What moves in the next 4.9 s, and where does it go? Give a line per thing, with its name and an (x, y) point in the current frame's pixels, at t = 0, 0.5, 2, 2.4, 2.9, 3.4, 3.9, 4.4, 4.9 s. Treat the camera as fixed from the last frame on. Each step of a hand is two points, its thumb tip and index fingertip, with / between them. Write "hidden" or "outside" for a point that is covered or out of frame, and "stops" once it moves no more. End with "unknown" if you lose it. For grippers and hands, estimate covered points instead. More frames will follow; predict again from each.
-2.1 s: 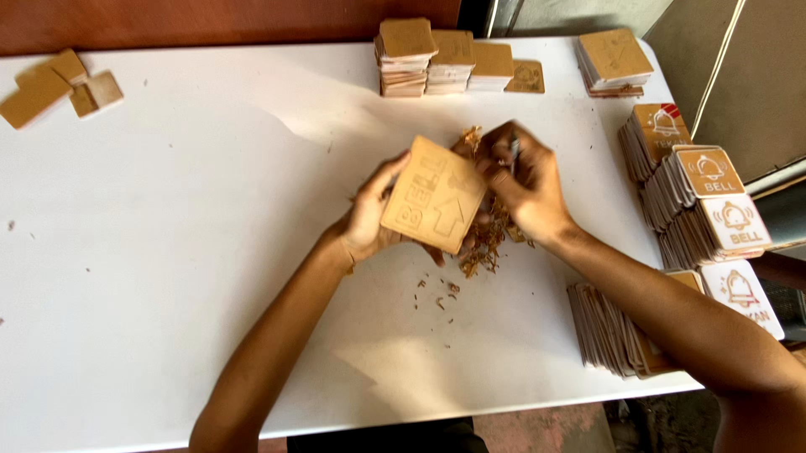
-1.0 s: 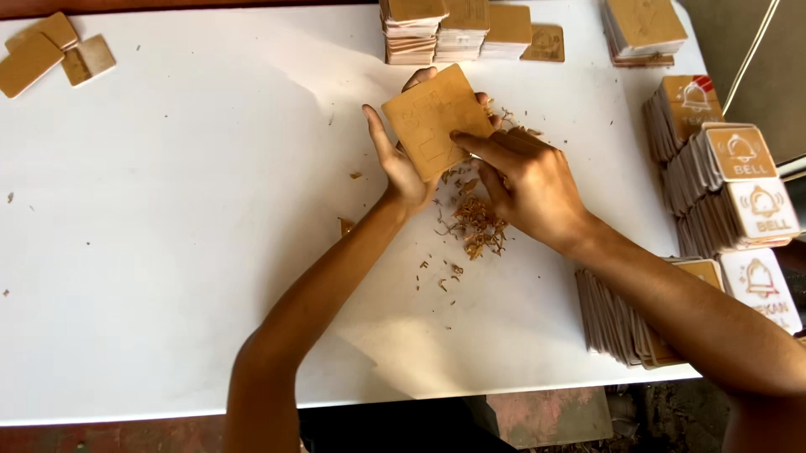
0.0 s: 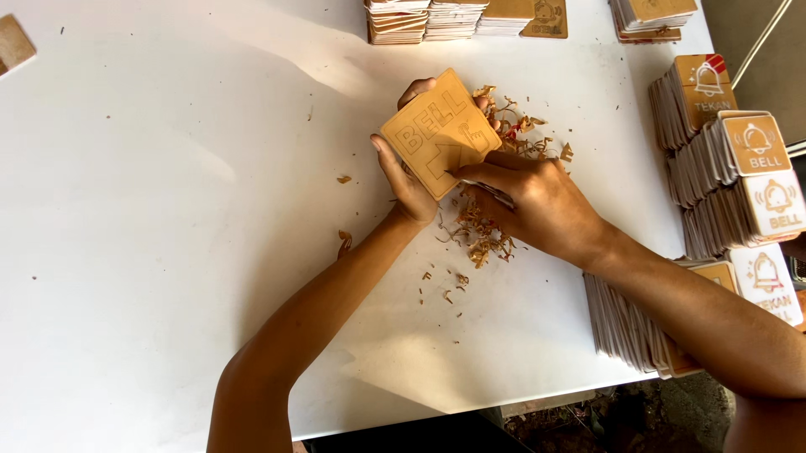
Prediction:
metal craft knife: (491, 190) (494, 197) (473, 195) (468, 192) (495, 162) (494, 172) hidden hidden hidden
left hand: (373, 134)/(435, 87) (373, 133)/(435, 92) (380, 171)/(412, 109) (389, 176)/(409, 114) (370, 150)/(416, 97) (371, 150)/(424, 97) (373, 152)/(429, 101) (369, 151)/(423, 101) (372, 153)/(429, 106)
right hand: (476, 192)/(456, 176) (477, 196)/(458, 181) (458, 193)/(449, 183) (453, 191)/(453, 177) (492, 167)/(475, 155) (498, 170)/(468, 161) (501, 173)/(465, 168) (504, 172)/(469, 166) (495, 176)/(465, 172)

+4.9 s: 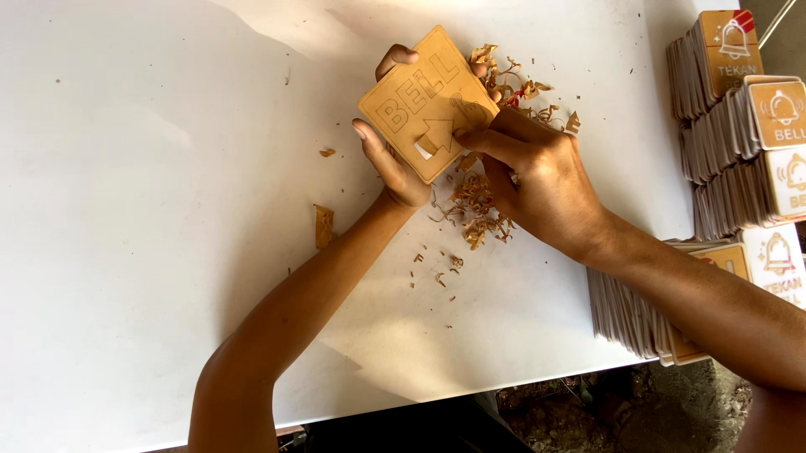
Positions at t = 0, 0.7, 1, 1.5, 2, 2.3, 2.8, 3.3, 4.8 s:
square BELL sign with arrow and brown masking paper: (429, 104) (431, 106) (435, 108) (446, 113) (438, 104) (427, 96) (459, 113) (467, 114) (469, 119)
metal craft knife: hidden hidden (495, 160) (492, 150) (507, 154) (479, 201) (484, 149) stops
arrow-shaped piece of brown masking paper: (436, 136) (438, 140) (439, 140) (451, 151) (454, 155) (401, 255) stops
left hand: (351, 123)/(418, 66) (360, 127)/(423, 70) (364, 126)/(426, 69) (398, 135)/(446, 75) (362, 90)/(440, 51) (349, 89)/(411, 45) (387, 86)/(477, 58) (413, 105)/(474, 67) (415, 114)/(475, 83)
right hand: (494, 150)/(460, 145) (485, 148)/(456, 140) (483, 145)/(457, 140) (470, 150)/(465, 140) (483, 155)/(473, 151) (457, 201)/(435, 192) (478, 152)/(457, 134) (474, 146)/(460, 142) (475, 152)/(453, 137)

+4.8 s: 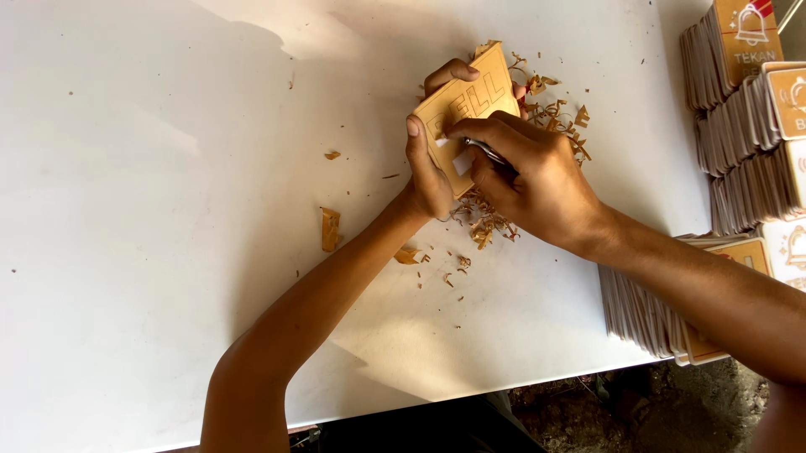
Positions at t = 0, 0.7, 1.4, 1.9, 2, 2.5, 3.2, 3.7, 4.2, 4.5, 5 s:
square BELL sign with arrow and brown masking paper: (470, 118) (486, 125) (438, 95) (402, 87) (404, 88) (457, 110) stops
metal craft knife: (489, 152) (509, 137) (529, 142) (486, 137) (486, 126) (497, 146) (500, 145) (497, 143) (495, 145) (476, 132) (506, 103)
left hand: (414, 116)/(475, 82) (439, 114)/(498, 90) (372, 85)/(428, 23) (331, 103)/(367, 30) (333, 102)/(372, 32) (393, 120)/(460, 55) (391, 121)/(460, 62) (391, 121)/(459, 65) (391, 131)/(457, 70) (395, 131)/(458, 66) (390, 111)/(452, 52)
right hand: (478, 151)/(455, 137) (487, 131)/(473, 118) (523, 100)/(518, 55) (482, 154)/(481, 112) (493, 140)/(480, 112) (476, 140)/(461, 128) (478, 136)/(464, 128) (478, 137)/(464, 129) (473, 138)/(461, 131) (474, 139)/(457, 107) (494, 110)/(508, 42)

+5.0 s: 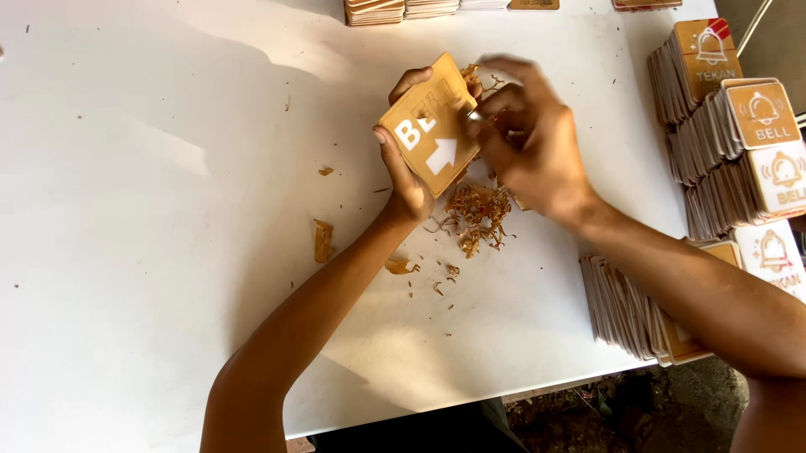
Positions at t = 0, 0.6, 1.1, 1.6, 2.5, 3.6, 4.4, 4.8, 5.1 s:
square BELL sign with arrow and brown masking paper: (432, 125) (448, 129) (421, 120) (433, 125) (437, 121) (431, 125) (438, 128) (416, 115) (413, 111)
metal craft knife: (484, 121) (461, 143) (481, 119) (491, 141) (481, 125) (499, 127) (513, 91) (501, 127) (470, 175)
left hand: (375, 129)/(432, 76) (398, 141)/(453, 93) (360, 127)/(415, 70) (378, 131)/(435, 76) (381, 127)/(442, 79) (374, 132)/(432, 80) (381, 130)/(439, 84) (353, 120)/(406, 62) (345, 103)/(395, 50)
right hand: (473, 127)/(482, 66) (458, 151)/(444, 133) (482, 130)/(496, 59) (466, 136)/(458, 129) (467, 128)/(456, 109) (481, 121)/(463, 111) (513, 112)/(503, 76) (474, 125)/(461, 119) (451, 174)/(429, 157)

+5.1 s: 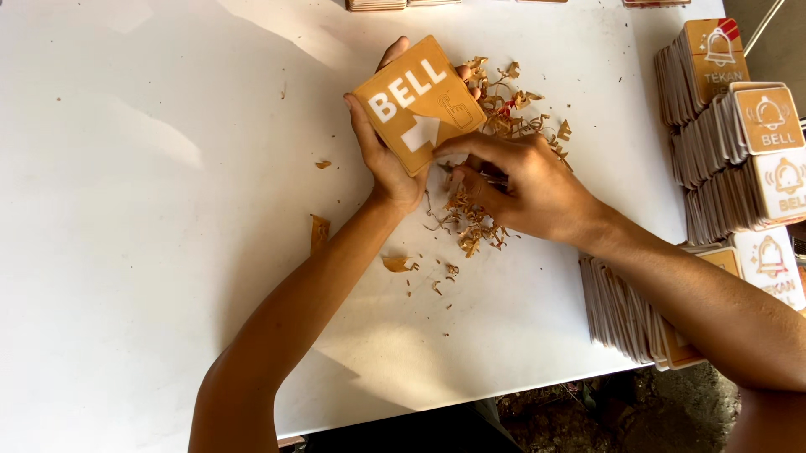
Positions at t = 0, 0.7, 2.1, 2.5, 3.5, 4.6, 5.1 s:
metal craft knife: (476, 174) (507, 143) (507, 134) (500, 138) (507, 134) (522, 117) (530, 110)
left hand: (348, 95)/(401, 40) (339, 105)/(394, 41) (340, 103)/(393, 48) (338, 102)/(397, 46) (345, 104)/(404, 44) (337, 103)/(389, 42) (333, 103)/(389, 45)
right hand: (456, 173)/(434, 154) (491, 138)/(466, 130) (497, 132)/(471, 117) (487, 141)/(465, 124) (497, 133)/(470, 117) (510, 112)/(485, 99) (519, 106)/(498, 90)

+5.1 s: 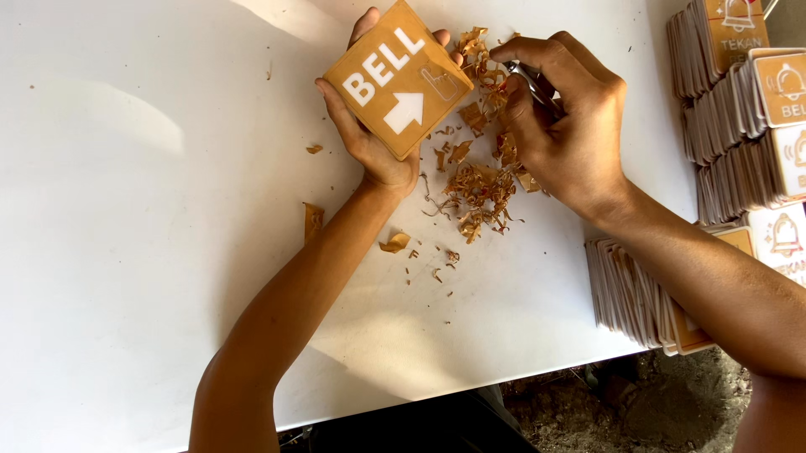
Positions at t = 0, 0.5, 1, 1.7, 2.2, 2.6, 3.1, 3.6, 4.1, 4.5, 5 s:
square BELL sign with arrow and brown masking paper: (398, 79) (407, 83) (421, 89) (427, 95) (427, 94) (430, 97) (433, 99) (414, 93) (443, 95) (461, 116) (463, 115)
metal craft knife: (533, 83) (531, 52) (511, 114) (506, 112) (509, 115) (512, 115) (499, 109) (511, 110) (478, 145) (481, 153) (492, 154)
left hand: (318, 81)/(376, 14) (329, 87)/(386, 14) (346, 77)/(416, 14) (351, 72)/(434, 24) (354, 74)/(437, 25) (357, 76)/(426, 27) (360, 78)/(419, 40) (338, 84)/(388, 33) (376, 70)/(442, 26) (401, 70)/(478, 61) (406, 68)/(472, 50)
right hand: (520, 78)/(497, 61) (533, 54)/outside (482, 107)/(469, 105) (479, 108)/(469, 112) (478, 108)/(470, 108) (480, 106)/(468, 107) (491, 113)/(457, 91) (499, 110)/(463, 98) (453, 152)/(439, 134) (465, 140)/(439, 141) (461, 134)/(442, 140)

